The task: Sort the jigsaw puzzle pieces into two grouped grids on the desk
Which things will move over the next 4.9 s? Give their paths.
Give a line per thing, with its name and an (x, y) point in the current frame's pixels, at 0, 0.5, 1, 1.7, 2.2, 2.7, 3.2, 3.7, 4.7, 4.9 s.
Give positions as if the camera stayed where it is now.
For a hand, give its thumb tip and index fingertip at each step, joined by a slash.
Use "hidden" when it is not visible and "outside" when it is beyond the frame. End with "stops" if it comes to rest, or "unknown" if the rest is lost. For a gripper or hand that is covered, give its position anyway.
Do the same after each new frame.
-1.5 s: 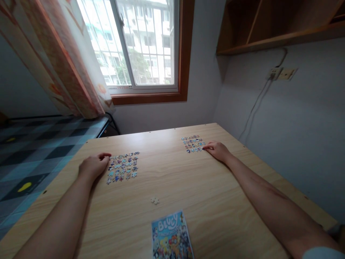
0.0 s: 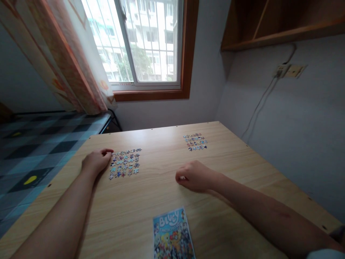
small jigsaw puzzle piece: (177, 175) (192, 155) (214, 150) (211, 148) stops
left hand: (110, 153)/(111, 153) (110, 153)/(111, 153) (110, 153)/(110, 153) (110, 153)/(110, 153) (110, 153)/(110, 153) (110, 153)/(110, 153) (104, 153)/(103, 151) (102, 159)/(100, 153) (93, 167)/(85, 162) (94, 172)/(89, 166)
right hand: (182, 181)/(181, 184) (195, 157)/(191, 156) (216, 151)/(214, 151) (213, 148)/(211, 148) (210, 146)/(208, 146) (210, 146)/(208, 146) (216, 140)/(213, 139) (216, 143)/(213, 142) (220, 144)/(218, 142) (220, 145)/(218, 142)

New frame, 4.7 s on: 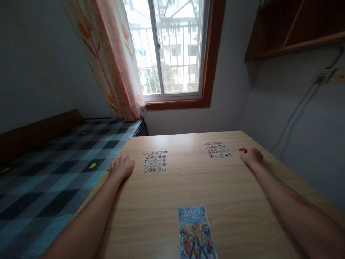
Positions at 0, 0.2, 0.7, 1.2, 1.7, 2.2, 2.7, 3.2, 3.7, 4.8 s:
left hand: (133, 160)/(127, 156) (134, 164)/(130, 159) (133, 178)/(131, 169) (139, 219)/(144, 196) (149, 206)/(151, 186) (165, 160)/(166, 158) (152, 147)/(152, 147) (156, 153)/(155, 154) (157, 154)/(155, 156) (157, 155)/(155, 155)
right hand: (243, 153)/(241, 150) (243, 153)/(240, 150) (242, 152)/(240, 150) (241, 152)/(240, 151) (238, 152)/(237, 150) stops

